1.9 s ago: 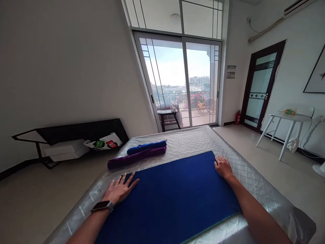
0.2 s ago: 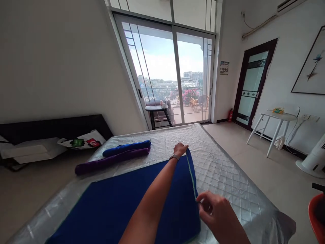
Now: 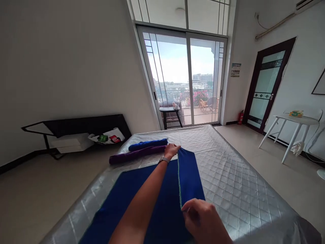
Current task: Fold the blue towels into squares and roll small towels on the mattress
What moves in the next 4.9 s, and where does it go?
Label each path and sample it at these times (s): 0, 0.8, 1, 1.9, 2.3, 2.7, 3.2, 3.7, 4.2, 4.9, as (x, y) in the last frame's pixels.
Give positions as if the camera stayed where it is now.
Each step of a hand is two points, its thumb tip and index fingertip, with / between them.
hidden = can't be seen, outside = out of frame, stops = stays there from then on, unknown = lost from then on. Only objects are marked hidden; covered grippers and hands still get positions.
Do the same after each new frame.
blue towel with green trim: (165, 200) (149, 202) (146, 204) (137, 206) (130, 209) outside hidden hidden (159, 177) (168, 189)
left hand: (179, 146)/(178, 150) (117, 171)/(120, 173) (114, 177)/(114, 178) outside outside outside unknown
right hand: (185, 213)/(178, 212) outside outside (172, 242)/outside (171, 227)/(168, 225) (182, 211)/(176, 205) outside/(208, 191) unknown

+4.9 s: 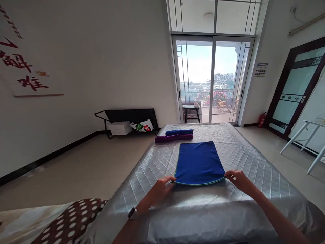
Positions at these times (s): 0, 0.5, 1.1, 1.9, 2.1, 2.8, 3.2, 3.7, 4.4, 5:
blue towel with green trim: (199, 161) (199, 164) (198, 169) stops
left hand: (175, 182)/(177, 181) (170, 193)/(174, 194) (180, 187)/(177, 193) (190, 181)/(184, 170) (188, 185)/(182, 174) (214, 164)/(210, 157) (190, 162)/(183, 157) (187, 163)/(180, 157) (213, 163)/(212, 155) (189, 149)/(185, 147)
right hand: (226, 174)/(224, 177) (231, 185)/(225, 189) (222, 179)/(218, 180) (212, 180)/(213, 169) (213, 181)/(214, 171) (211, 164)/(211, 157) (209, 163)/(212, 157) (206, 150)/(208, 145) stops

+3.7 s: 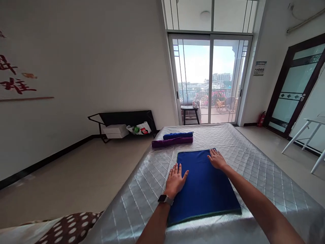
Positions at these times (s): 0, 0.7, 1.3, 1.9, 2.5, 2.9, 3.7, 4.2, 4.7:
left hand: (188, 171)/(180, 164) (217, 170)/(215, 161) (190, 154)/(185, 151) (210, 158)/(208, 152) (187, 158)/(181, 154) (188, 159)/(182, 154) (185, 157)/(182, 154) (211, 156)/(209, 152) (186, 155)/(185, 151)

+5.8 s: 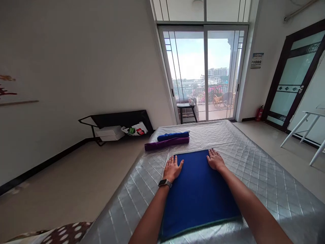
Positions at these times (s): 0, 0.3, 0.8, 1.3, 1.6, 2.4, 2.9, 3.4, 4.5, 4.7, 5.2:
left hand: (182, 160)/(175, 156) (182, 159)/(175, 155) (208, 163)/(203, 157) (185, 170)/(178, 164) (185, 170)/(177, 164) (212, 171)/(206, 163) (186, 178)/(179, 169) (186, 178)/(178, 170) (188, 185)/(181, 175) (185, 186)/(177, 176) (185, 186)/(176, 176)
right hand: (207, 155)/(209, 149) (207, 159)/(209, 152) (207, 162)/(210, 154) (207, 161)/(210, 154) (209, 163)/(211, 156) (210, 169)/(212, 160) (209, 168)/(212, 159) (211, 176)/(214, 165) unknown

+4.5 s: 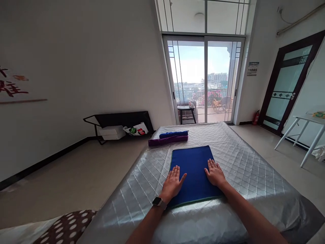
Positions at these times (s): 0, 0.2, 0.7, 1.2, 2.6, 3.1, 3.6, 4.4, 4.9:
left hand: (185, 174)/(179, 167) (183, 176)/(176, 168) (182, 175)/(175, 168) (211, 181)/(208, 171) (208, 165)/(204, 159) (184, 164)/(177, 159) (182, 164)/(175, 160) (193, 173)/(191, 160) (199, 154)/(198, 149)

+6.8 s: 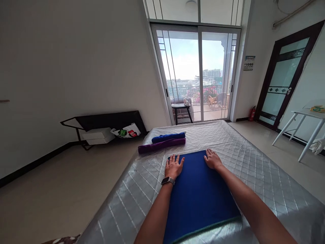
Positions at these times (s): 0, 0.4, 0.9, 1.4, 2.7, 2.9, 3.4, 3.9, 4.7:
left hand: (179, 163)/(179, 156) (178, 163)/(178, 156) (202, 160)/(198, 155) (182, 172)/(176, 165) (211, 170)/(205, 162) (207, 173)/(203, 166) (185, 179)/(176, 172) (184, 179)/(176, 172) (211, 194)/(203, 181)
right hand: (204, 156)/(206, 149) (205, 161)/(207, 153) (206, 162)/(207, 154) (205, 161)/(207, 154) (209, 172)/(209, 162) (208, 171)/(209, 162) (208, 170)/(210, 161) (212, 186)/(214, 173) (212, 186)/(214, 173)

